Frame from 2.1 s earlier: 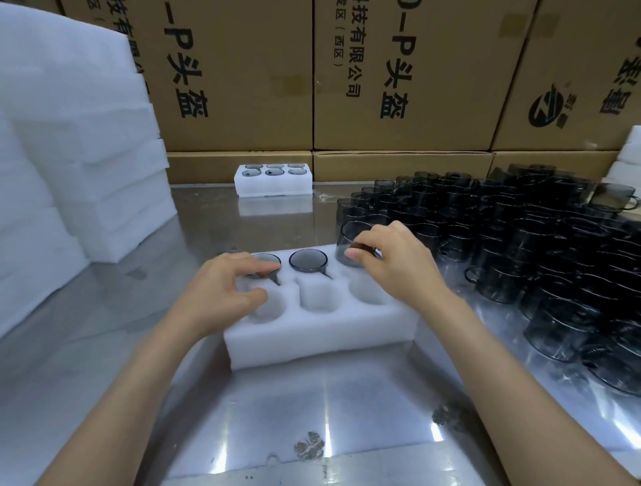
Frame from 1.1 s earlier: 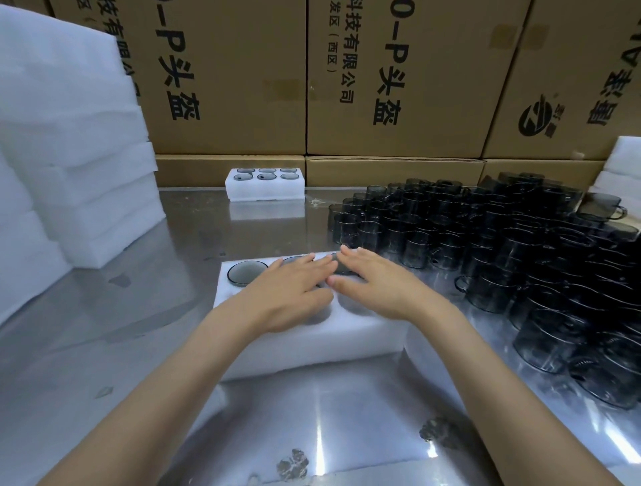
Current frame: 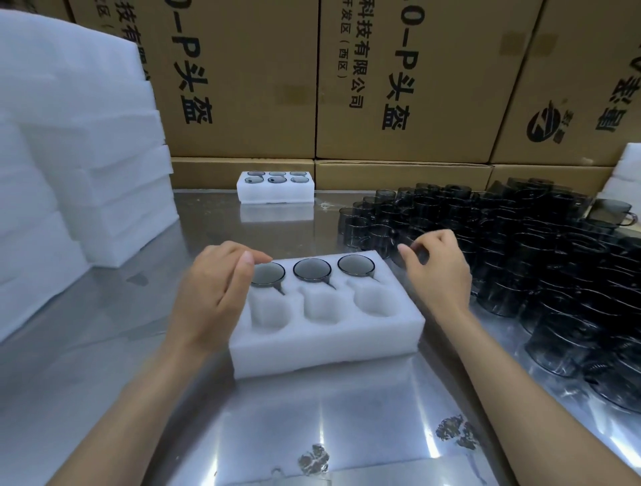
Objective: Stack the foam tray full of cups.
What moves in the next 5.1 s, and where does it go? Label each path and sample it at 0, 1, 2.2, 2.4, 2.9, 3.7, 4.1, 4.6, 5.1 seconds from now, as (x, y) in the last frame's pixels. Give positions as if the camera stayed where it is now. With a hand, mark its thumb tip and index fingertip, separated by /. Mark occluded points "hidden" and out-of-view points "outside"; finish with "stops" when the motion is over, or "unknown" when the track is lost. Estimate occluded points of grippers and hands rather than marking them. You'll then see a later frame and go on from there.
black glass cup: (415, 257) (257, 306) (263, 315) stops
black glass cup: hidden hidden hidden (380, 241) (386, 248) (325, 287) (326, 291) (324, 302) (320, 306)
left hand: (241, 250)/(268, 263) (230, 271)/(260, 272) (258, 282)/(246, 254) (253, 286)/(254, 252) (253, 280)/(254, 249) (253, 280)/(254, 251) (257, 279)/(262, 254) (292, 324)/(312, 299) (302, 337)/(312, 319)
right hand: (403, 244)/(412, 254) (235, 324)/(265, 324) (409, 264)/(403, 251) (397, 265)/(405, 233) (388, 265)/(391, 260) (294, 304)/(307, 257) (293, 306)/(306, 255) (340, 288)/(316, 278) (327, 314)/(313, 309)

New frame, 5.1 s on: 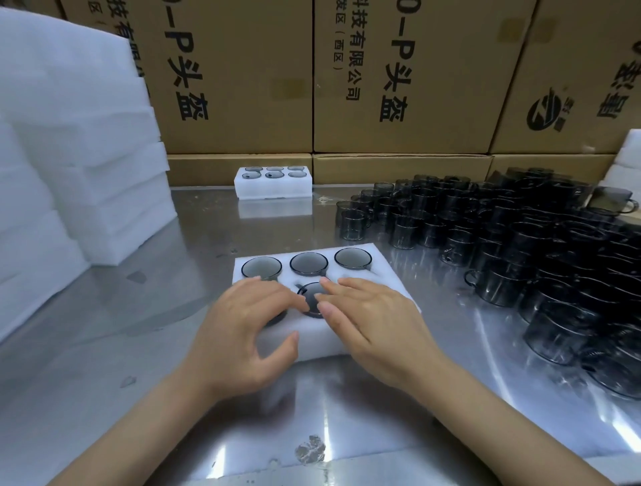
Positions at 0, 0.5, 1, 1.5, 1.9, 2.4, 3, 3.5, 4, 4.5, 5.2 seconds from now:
white foam tray: (320, 304) (320, 304) (320, 304) (320, 304) (320, 304) (320, 304) (320, 304) (320, 304) (320, 304) (320, 304) (276, 223)
black glass cup: (353, 259) (353, 259) (353, 259) (353, 259) (353, 259) (353, 259) (353, 259) (353, 259) (353, 259) (353, 259) (311, 194)
black glass cup: (270, 314) (270, 314) (270, 314) (270, 314) (270, 314) (270, 314) (270, 314) (270, 314) (270, 314) (270, 314) (225, 218)
black glass cup: (317, 299) (315, 294) (315, 294) (315, 294) (315, 294) (315, 294) (315, 294) (315, 294) (315, 294) (315, 294) (278, 227)
black glass cup: hidden hidden (432, 253) (417, 258) (410, 268) (378, 261) (362, 274) (367, 281) (363, 289) (367, 289) (322, 223)
left hand: (297, 330)/(308, 312) (313, 334)/(304, 305) (308, 330)/(300, 300) (305, 329)/(299, 298) (304, 326)/(303, 301) (303, 329)/(302, 300) (300, 330)/(302, 302) (347, 346)/(345, 272) (359, 357)/(360, 301) (322, 319)/(304, 259) (230, 239)/(235, 227)
right hand: (323, 306)/(309, 302) (440, 259)/(451, 248) (417, 260)/(407, 259) (416, 263)/(415, 242) (390, 263)/(416, 243) (353, 254)/(362, 233) (329, 275)/(359, 262) (395, 255)/(373, 237) (377, 297)/(357, 296) (392, 288)/(391, 274) (326, 227)/(323, 229)

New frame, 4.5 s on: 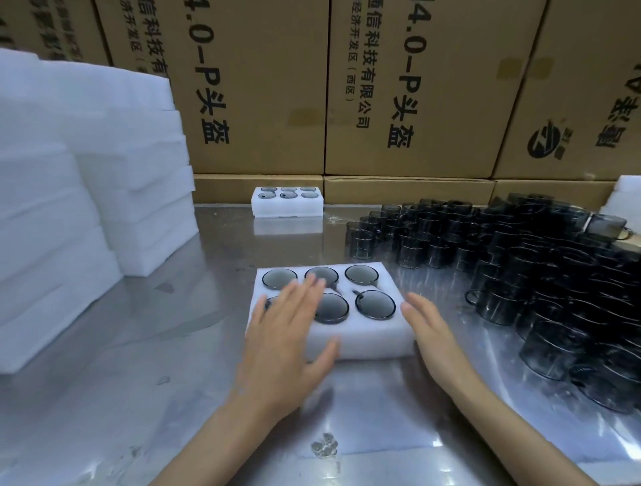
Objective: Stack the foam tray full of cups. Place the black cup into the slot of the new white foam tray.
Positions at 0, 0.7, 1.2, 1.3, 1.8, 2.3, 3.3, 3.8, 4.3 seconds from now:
white foam tray: (332, 311) (298, 248) (285, 206) (288, 194) (285, 177) (286, 181) stops
black glass cup: (362, 275) (326, 219) (300, 180) (303, 173) (301, 164) (301, 168) stops
black glass cup: (271, 305) (256, 246) (252, 203) (256, 191) (260, 171) stops
black glass cup: (330, 308) (296, 246) (284, 200) (286, 188) (283, 171) stops
black glass cup: (375, 305) (335, 243) (313, 196) (313, 184) (305, 170) stops
left hand: (336, 329)/(321, 276) (253, 256)/(257, 245) (263, 241)/(240, 228) (280, 249)/(263, 231) (296, 276)/(281, 275) (295, 279)/(281, 274) unknown
right hand: (398, 304)/(397, 291) (339, 247)/(335, 248) (310, 198)/(313, 207) (310, 185)/(316, 197) (301, 170)/(306, 181) (291, 180)/(313, 187) unknown

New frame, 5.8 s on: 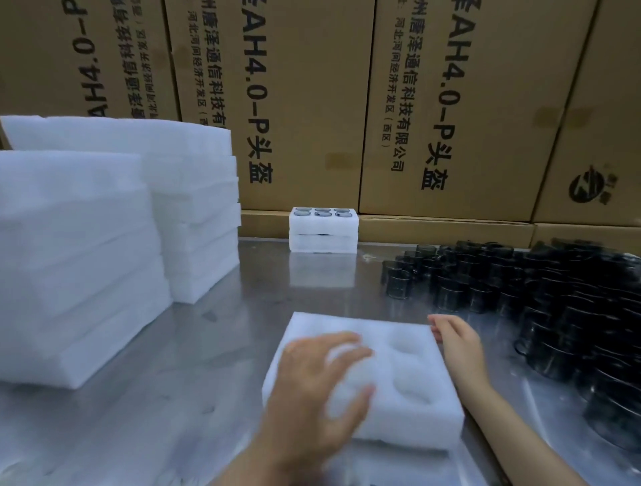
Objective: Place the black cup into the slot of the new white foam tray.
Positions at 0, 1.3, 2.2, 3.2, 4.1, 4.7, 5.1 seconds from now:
white foam tray: (366, 377) (389, 360) stops
black glass cup: hidden (463, 279) (340, 305) (333, 310) (335, 322) stops
left hand: (371, 382)/(371, 348) (321, 331)/(319, 306) (315, 327)/(324, 309) (314, 309)/(324, 297) (324, 328)/(334, 324) (323, 335)/(328, 300) (317, 335)/(325, 300)
right hand: (437, 320)/(425, 320) (445, 267)/(467, 269) (330, 303)/(357, 321) (314, 320)/(345, 327) (340, 331)/(333, 312) (402, 277)/(402, 263) (396, 285)/(396, 284)

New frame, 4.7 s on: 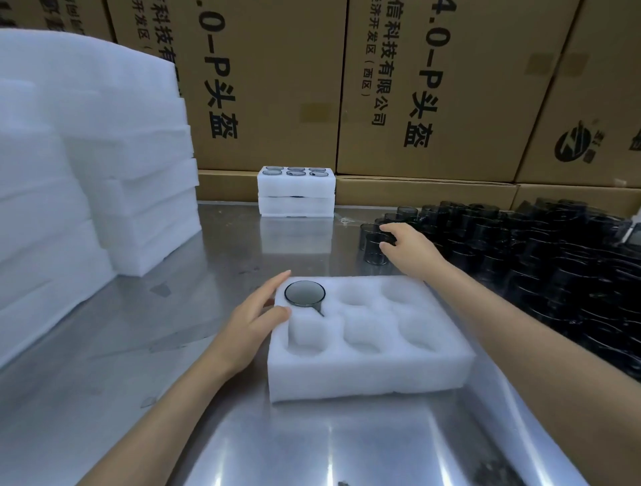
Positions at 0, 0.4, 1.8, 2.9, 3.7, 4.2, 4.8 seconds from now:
black glass cup: (379, 248) (381, 259) (354, 286) (355, 293) stops
black glass cup: hidden hidden (431, 259) (431, 259) (436, 264) (459, 256) (400, 281)
left hand: (288, 309)/(294, 269) (281, 309)/(292, 268) (279, 308)/(289, 267) (335, 320)/(355, 295) (333, 319)/(353, 306) stops
right hand: (381, 241)/(381, 225) (374, 250)/(374, 249) (338, 289)/(323, 264) (379, 278)/(364, 262) (421, 276)/(426, 276) (440, 238)/(456, 237) (374, 284)/(376, 276)

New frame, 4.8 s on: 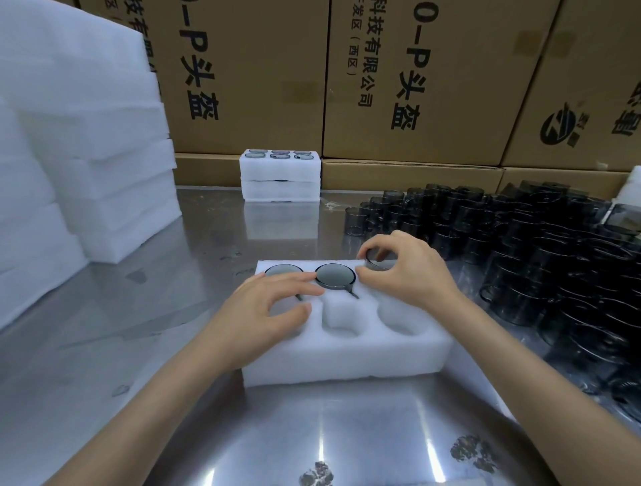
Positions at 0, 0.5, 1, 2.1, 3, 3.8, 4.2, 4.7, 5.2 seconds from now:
black glass cup: (382, 263) (386, 267) (384, 275) stops
black glass cup: hidden hidden hidden (404, 215) (416, 199) (308, 271) (290, 285) (279, 312) (275, 321)
left hand: (311, 303)/(332, 292) (364, 289)/(370, 247) (379, 305)/(386, 272) (250, 276)/(266, 269) (251, 276)/(269, 268) (314, 298)/(310, 254) (303, 311)/(285, 271) (288, 342)/(268, 296) (263, 347)/(266, 336)
right hand: (356, 267)/(358, 258) (414, 251)/(390, 230) (407, 268)/(382, 255) (393, 218)/(397, 204) (422, 199)/(417, 184) (310, 250)/(299, 242) (273, 298)/(276, 246) (269, 327)/(253, 277) (279, 333)/(263, 291)

